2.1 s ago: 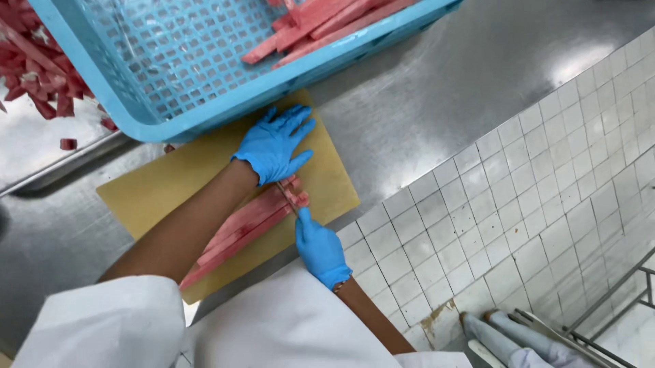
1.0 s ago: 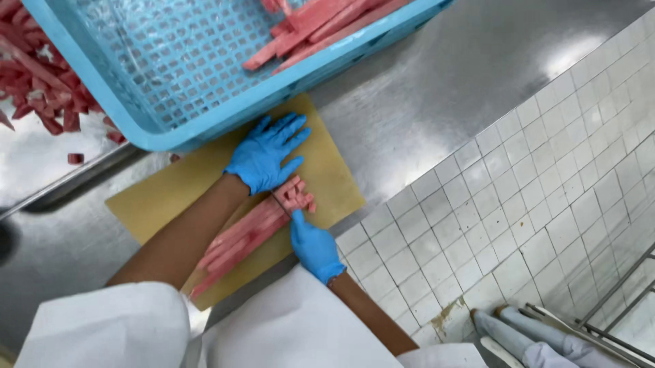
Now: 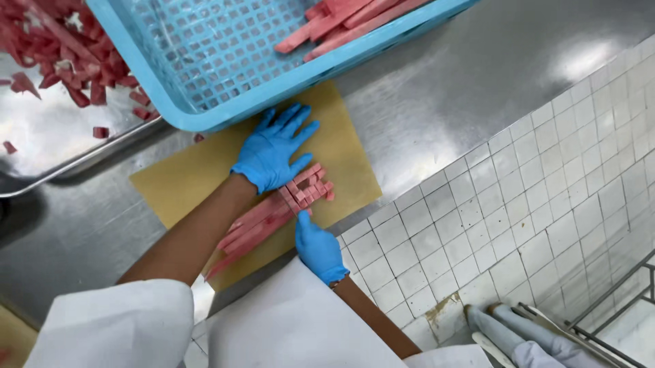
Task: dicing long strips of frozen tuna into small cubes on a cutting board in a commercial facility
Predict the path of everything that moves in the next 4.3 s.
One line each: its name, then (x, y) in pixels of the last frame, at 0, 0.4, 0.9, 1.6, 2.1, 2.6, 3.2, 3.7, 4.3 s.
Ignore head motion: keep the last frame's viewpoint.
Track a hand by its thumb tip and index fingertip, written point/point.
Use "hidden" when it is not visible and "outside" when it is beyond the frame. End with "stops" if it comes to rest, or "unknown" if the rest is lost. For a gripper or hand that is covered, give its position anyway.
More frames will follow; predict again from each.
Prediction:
black-handled chef's knife: (293, 201) (290, 207) (282, 205) (280, 220) (272, 215) (271, 227) (262, 229) (257, 238) (251, 236)
left hand: (307, 159)/(313, 129) (304, 158)/(311, 128) (297, 161)/(308, 131) (291, 170)/(297, 137) (284, 167)/(291, 135) (281, 182)/(288, 151) (271, 184)/(280, 154) (263, 194)/(271, 163) (259, 191)/(267, 159)
right hand: (298, 231)/(300, 213) (295, 230)/(296, 210) (291, 230)/(292, 211) (284, 244)/(287, 224) (279, 238)/(280, 217) (279, 250)/(281, 229) (273, 253)/(274, 231) (268, 262)/(268, 240) (261, 259)/(264, 235)

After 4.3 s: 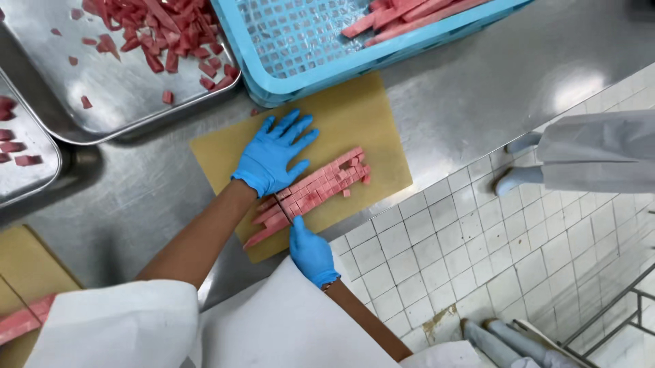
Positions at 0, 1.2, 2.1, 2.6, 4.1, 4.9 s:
black-handled chef's knife: (286, 213) (279, 222) (318, 200) (323, 205) (283, 220) (277, 219)
left hand: (305, 164)/(315, 136) (295, 175)/(302, 146) (255, 210)/(267, 199) (247, 195)/(244, 193) (257, 221)/(249, 208) (253, 199)/(254, 195)
right hand: (293, 235)/(298, 213) (282, 250)/(287, 227) (313, 224)/(327, 208) (323, 225)/(337, 211) (288, 246)/(296, 225) (287, 244)/(291, 221)

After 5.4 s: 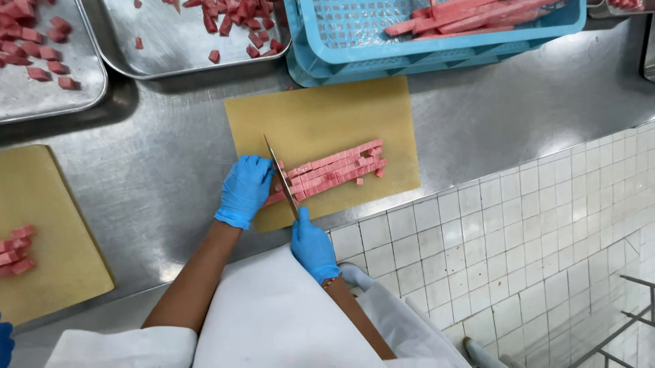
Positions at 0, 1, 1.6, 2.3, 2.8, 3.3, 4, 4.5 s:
black-handled chef's knife: (290, 199) (316, 203) (303, 213) (301, 215) (309, 218) (342, 219) (319, 247) (314, 215)
short tapered tuna end piece: (274, 199) (274, 199) (274, 199) (274, 199) (274, 199) (274, 199) (271, 206) (272, 183)
left hand: (270, 174)/(269, 168) (261, 177)/(253, 161) (261, 171)/(259, 165) (258, 170)/(256, 164) (253, 127)/(266, 122) (258, 166)/(252, 121) (263, 217)/(260, 196) (269, 196)/(267, 178)
right hand: (294, 228)/(303, 208) (318, 228)/(328, 212) (316, 239)/(320, 219) (313, 236)/(315, 216) (320, 238)/(323, 218) (347, 246)/(347, 248) (329, 264)/(331, 261) (321, 238)/(324, 224)

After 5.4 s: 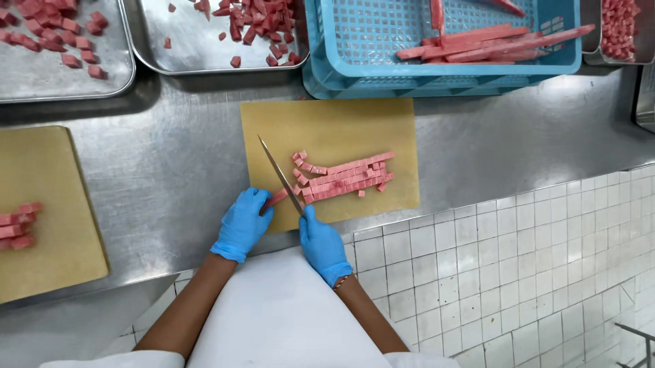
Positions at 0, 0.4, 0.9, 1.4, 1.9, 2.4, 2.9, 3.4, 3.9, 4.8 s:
black-handled chef's knife: (295, 199) (288, 199) (285, 200) (278, 204) (357, 204) (387, 138) (358, 116) stops
batch of pink tuna strips and cubes: (343, 178) (343, 178) (343, 178) (343, 178) (343, 178) (343, 178) (350, 175) (355, 167) (350, 166) (354, 153)
short tapered tuna end piece: (275, 198) (276, 197) (274, 197) (266, 203) (251, 160) hidden hidden hidden hidden hidden
left hand: (273, 207)/(271, 194) (274, 205)/(271, 194) (271, 205)/(269, 197) (270, 205)/(267, 200) (254, 161)/(252, 148) (314, 152)/(294, 105) (323, 211)/(307, 150) (339, 183)/(335, 148) (311, 196)/(297, 140) (343, 182)/(341, 140)
right hand: (300, 223)/(306, 203) (296, 221)/(300, 200) (290, 222)/(296, 202) (283, 225)/(289, 206) (350, 218)/(362, 208) (406, 154)/(407, 148) (381, 191)/(374, 146) (372, 171)/(368, 147) (362, 198)/(380, 138) (345, 171)/(345, 133)

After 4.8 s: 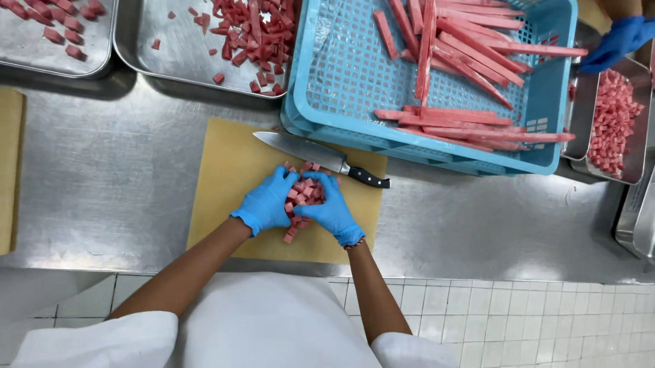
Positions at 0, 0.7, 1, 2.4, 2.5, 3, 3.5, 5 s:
batch of pink tuna strips and cubes: (304, 194) (282, 175) (129, 52) hidden hidden hidden hidden hidden
small handful of tuna cubes: hidden hidden (263, 146) (312, 212) (312, 214) (306, 202) (258, 174) hidden
left hand: (287, 221)/(298, 178) (279, 200)/(275, 158) (131, 84)/(112, 27) (283, 231)/(294, 183) (270, 243)/(290, 178) (299, 201)/(302, 182) (268, 177)/(263, 165) (160, 82)/(135, 57)
right hand: (291, 210)/(302, 173) (268, 179)/(281, 159) (126, 58)/(145, 36) (303, 216)/(318, 191) (299, 242)/(326, 191) (296, 211)/(304, 189) (262, 154)/(259, 160) (265, 218)/(272, 203)

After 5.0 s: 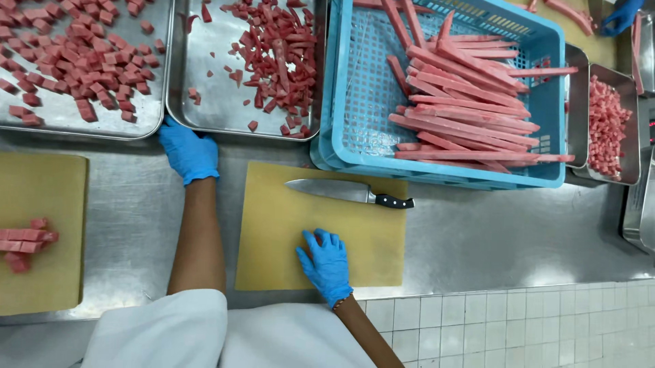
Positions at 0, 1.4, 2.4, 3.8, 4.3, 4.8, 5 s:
black-handled chef's knife: (350, 192) (350, 192) (365, 201) (353, 201) (367, 206) stops
bunch of long tuna strips: hidden hidden (473, 104) (473, 70) (444, 135) (416, 199) (394, 227)
single long tuna strip: hidden hidden hidden hidden hidden (310, 197) (246, 172)
left hand: (197, 135)/(176, 115) (149, 192)/(137, 182) (430, 131)/(462, 97) (464, 10)/outside unknown
right hand: (300, 250)/(305, 235) (289, 208)/(288, 194) (384, 211)/(393, 199) (370, 223)/(379, 222) (415, 218)/(447, 198) (370, 208)/(388, 196) (367, 222)/(378, 219)

